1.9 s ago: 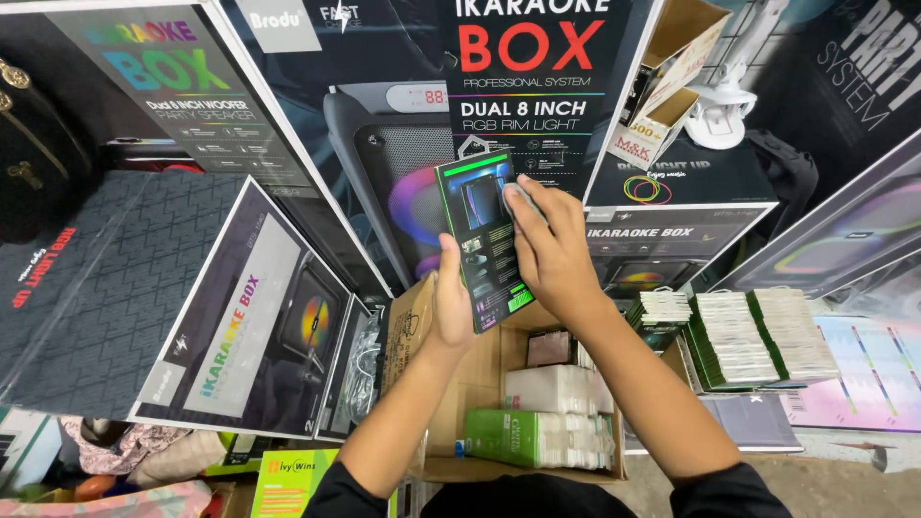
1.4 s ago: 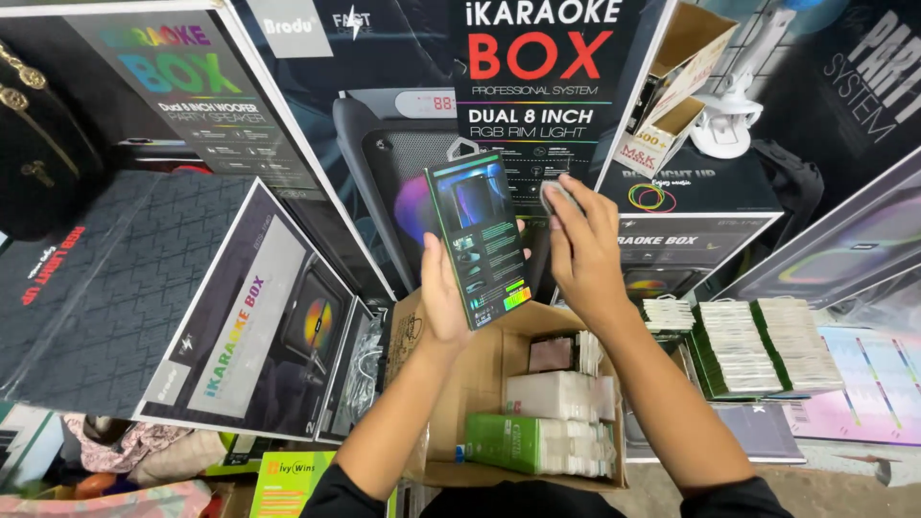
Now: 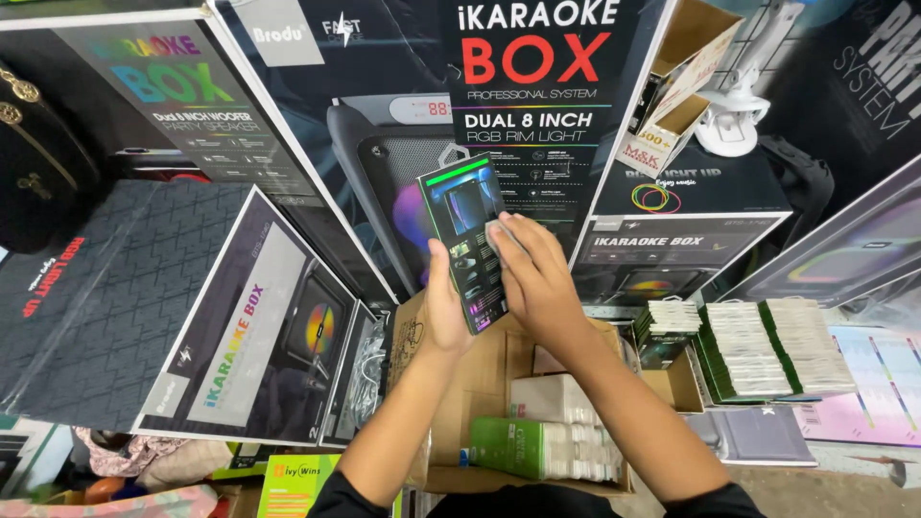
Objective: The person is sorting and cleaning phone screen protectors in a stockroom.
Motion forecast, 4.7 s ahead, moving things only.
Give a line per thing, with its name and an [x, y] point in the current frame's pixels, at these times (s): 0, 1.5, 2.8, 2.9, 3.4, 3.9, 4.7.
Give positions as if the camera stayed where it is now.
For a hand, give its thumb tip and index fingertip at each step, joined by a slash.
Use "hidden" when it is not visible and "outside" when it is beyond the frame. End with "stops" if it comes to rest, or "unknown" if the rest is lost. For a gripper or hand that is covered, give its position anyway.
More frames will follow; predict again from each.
black and green screen protector pack: [469, 242] [459, 235] [455, 239] [455, 239] [455, 238] [449, 242] [475, 284]
grey cleaning cloth: [494, 235] [462, 273] [483, 291] [475, 300] [473, 292] [508, 265] [511, 244]
left hand: [431, 244]/[486, 229] [423, 241]/[476, 218] [423, 242]/[475, 219] [422, 241]/[473, 215] [419, 240]/[472, 209] [412, 242]/[468, 209] [474, 274]/[471, 231]
right hand: [506, 259]/[494, 228] [471, 314]/[455, 282] [495, 317]/[482, 290] [486, 330]/[469, 303] [481, 327]/[465, 297] [516, 291]/[505, 262] [523, 263]/[513, 236]

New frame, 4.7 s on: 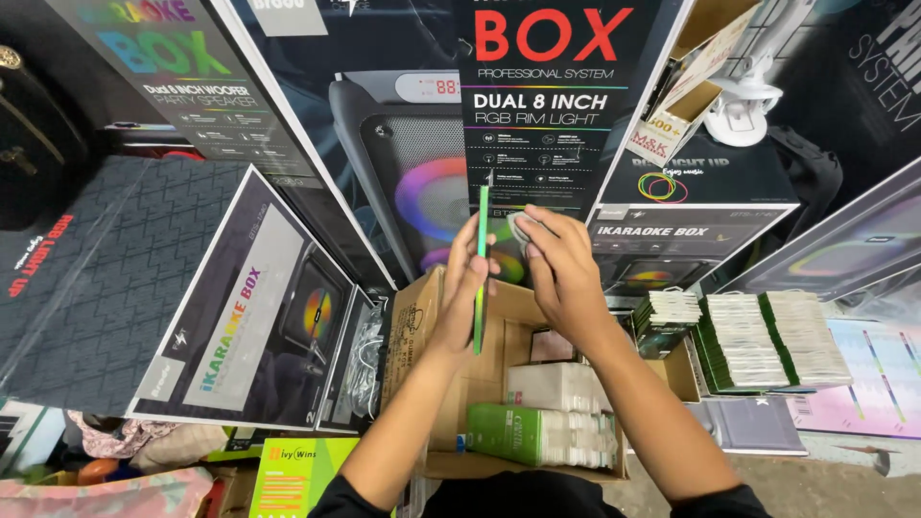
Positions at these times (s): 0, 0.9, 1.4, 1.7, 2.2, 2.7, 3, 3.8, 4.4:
black and green screen protector pack: [481, 269] [491, 286] [487, 273] [477, 260] [466, 253] [472, 254] [477, 256] [491, 260] [495, 273]
grey cleaning cloth: [520, 229] [489, 195] [485, 226] [471, 269] [467, 344] [519, 324] [527, 330] [525, 327] [534, 280]
left hand: [480, 258]/[477, 215] [478, 249]/[490, 221] [472, 245]/[484, 218] [462, 238]/[477, 213] [452, 228]/[462, 208] [442, 235]/[470, 214] [439, 236]/[495, 238] [468, 249]/[487, 241] [479, 255]/[500, 251]
right hand: [531, 248]/[522, 220] [509, 227]/[489, 196] [501, 265]/[480, 235] [494, 306]/[469, 280] [497, 375]/[466, 357] [518, 298]/[503, 291] [513, 310]/[508, 310] [501, 326]/[517, 320] [522, 274]/[524, 263]

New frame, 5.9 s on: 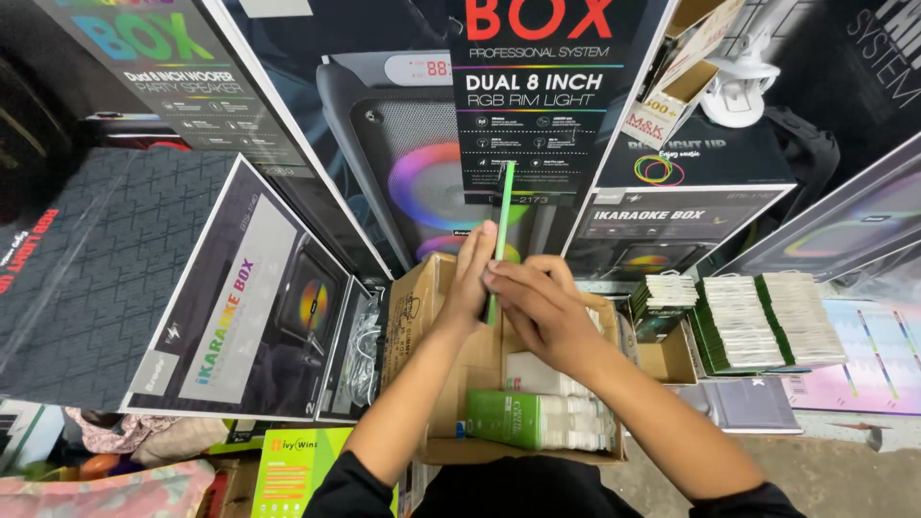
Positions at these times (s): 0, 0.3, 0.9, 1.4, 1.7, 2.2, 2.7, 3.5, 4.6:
black and green screen protector pack: [499, 242] [495, 246] [492, 278] [507, 312] [544, 341] [624, 354] [708, 321] [697, 302] [680, 299]
grey cleaning cloth: [497, 269] [510, 297] [527, 334] [545, 377] [565, 402] [655, 415] [736, 347] [743, 306] [704, 330]
left hand: [481, 226]/[502, 228] [480, 231]/[497, 239] [469, 267]/[466, 239] [492, 312]/[491, 281] [529, 362]/[541, 329] [627, 392]/[647, 365] [674, 329]/[671, 303] [658, 319]/[654, 311] [663, 326]/[645, 310]
right hand: [501, 303]/[488, 279] [497, 354]/[481, 337] [525, 321]/[518, 304] [539, 353]/[539, 329] [567, 363]/[556, 344] [648, 381]/[637, 373] [724, 333]/[717, 328] [736, 294]/[732, 282] [697, 318]/[710, 291]

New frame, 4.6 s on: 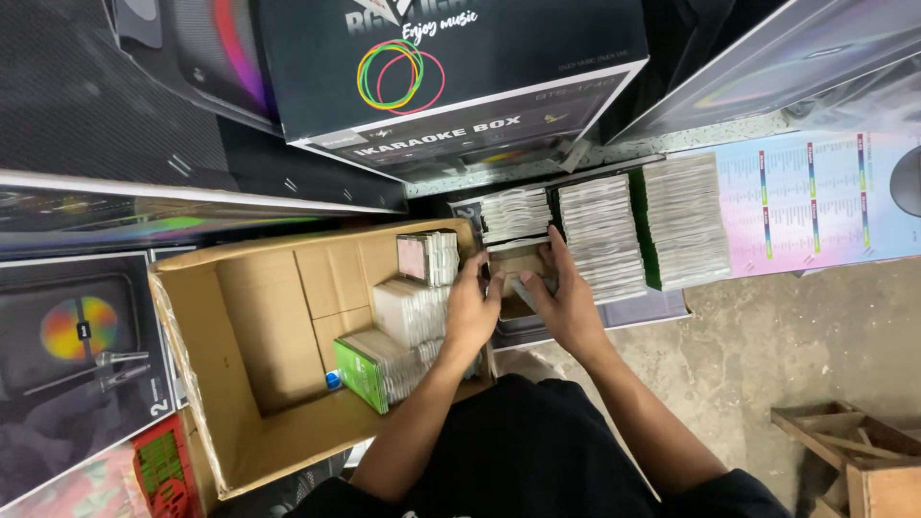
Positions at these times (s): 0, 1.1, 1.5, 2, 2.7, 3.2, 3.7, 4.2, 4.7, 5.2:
grey cleaning cloth: [534, 289] [523, 284] [525, 280] [521, 279] [534, 290] [504, 295] [495, 316] [475, 301] [488, 317] [494, 315]
left hand: [499, 275]/[484, 251] [500, 275]/[477, 219] [501, 272]/[474, 219] [503, 272]/[471, 218] [490, 268]/[471, 239] [500, 309]/[502, 297] [495, 323]/[499, 304] [483, 312]/[478, 289] [479, 314]/[487, 312] [493, 330]/[477, 302]
right hand: [525, 276]/[556, 229] [516, 257]/[551, 216] [518, 249]/[552, 212] [517, 246]/[540, 208] [536, 272]/[565, 231] [517, 284]/[519, 272] [504, 280]/[478, 274] [505, 298]/[498, 265] [502, 293]/[480, 269] [506, 290]/[475, 295]

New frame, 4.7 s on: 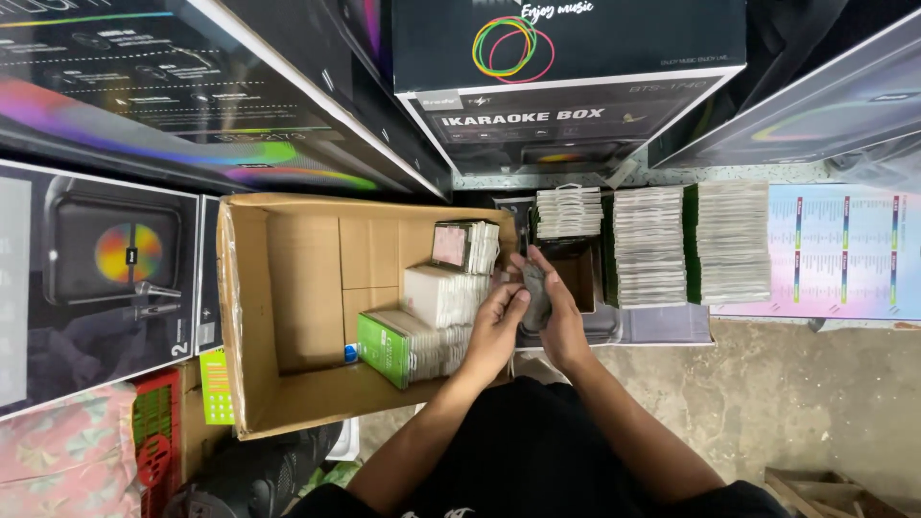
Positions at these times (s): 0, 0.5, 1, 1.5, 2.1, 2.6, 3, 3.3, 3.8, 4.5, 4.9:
grey cleaning cloth: [534, 298] [541, 295] [536, 285] [545, 296] [529, 311] [482, 312] [445, 332] [370, 385] [329, 385] [364, 296] [315, 330]
screen protector pack with pink front: [450, 245] [450, 245] [450, 245] [446, 245] [467, 247] [439, 264] [399, 277] [346, 310] [321, 302] [264, 246] [255, 248]
left hand: [525, 295]/[532, 294] [539, 310]/[525, 282] [534, 309]/[515, 284] [476, 269]/[454, 231] [476, 273]/[469, 262] [397, 284]/[395, 277] [308, 293]/[305, 262] [270, 311]/[274, 269] [266, 323]/[284, 310] [183, 319]/[207, 271] [163, 327]/[205, 283]
right hand: [555, 273]/[531, 250] [558, 271]/[526, 273] [550, 272]/[526, 265] [559, 274]/[539, 281] [532, 287]/[518, 288] [484, 295]/[475, 297] [431, 324]/[431, 320] [353, 365]/[354, 359] [321, 382]/[310, 360] [355, 294]/[361, 271] [313, 314]/[305, 285]

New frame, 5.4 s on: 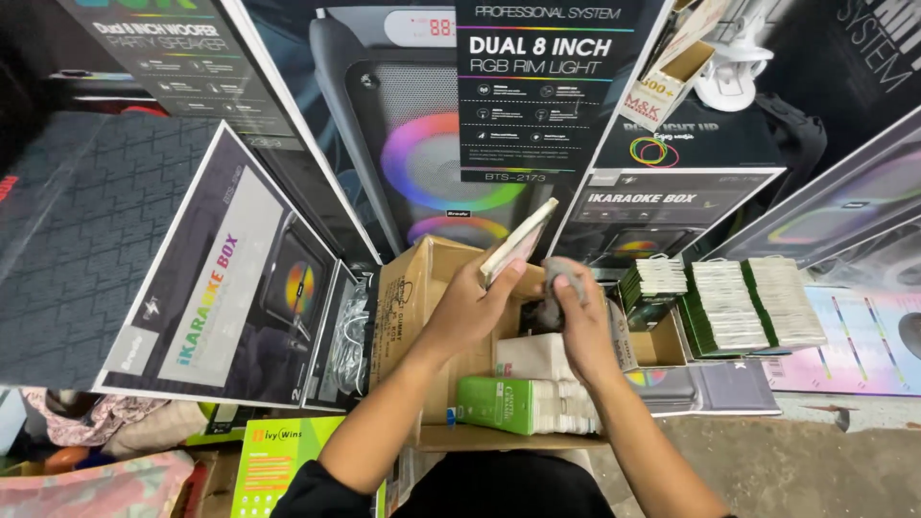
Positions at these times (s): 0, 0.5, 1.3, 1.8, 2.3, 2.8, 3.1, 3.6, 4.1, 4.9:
grey cleaning cloth: [563, 285] [533, 299] [564, 286] [591, 230] [584, 231] [548, 272] [533, 249] [466, 242] [476, 232] [525, 210]
screen protector pack with pink front: [518, 245] [516, 252] [524, 267] [512, 256] [489, 266] [485, 268] [480, 272] [486, 290] [483, 289] [477, 278]
left hand: [519, 263]/[527, 237] [494, 289]/[523, 218] [487, 306]/[525, 228] [509, 279]/[517, 240] [484, 263]/[509, 246] [431, 236]/[498, 224] [437, 246]/[511, 252] [453, 266]/[518, 265] [451, 262]/[509, 252] [430, 256]/[499, 243]
right hand: [560, 279]/[550, 265] [522, 302]/[528, 277] [541, 290]/[530, 278] [576, 237]/[572, 215] [592, 242]/[580, 204] [559, 260]/[540, 239] [543, 250]/[532, 229] [467, 268]/[456, 232] [478, 257]/[471, 219] [529, 230]/[524, 201]

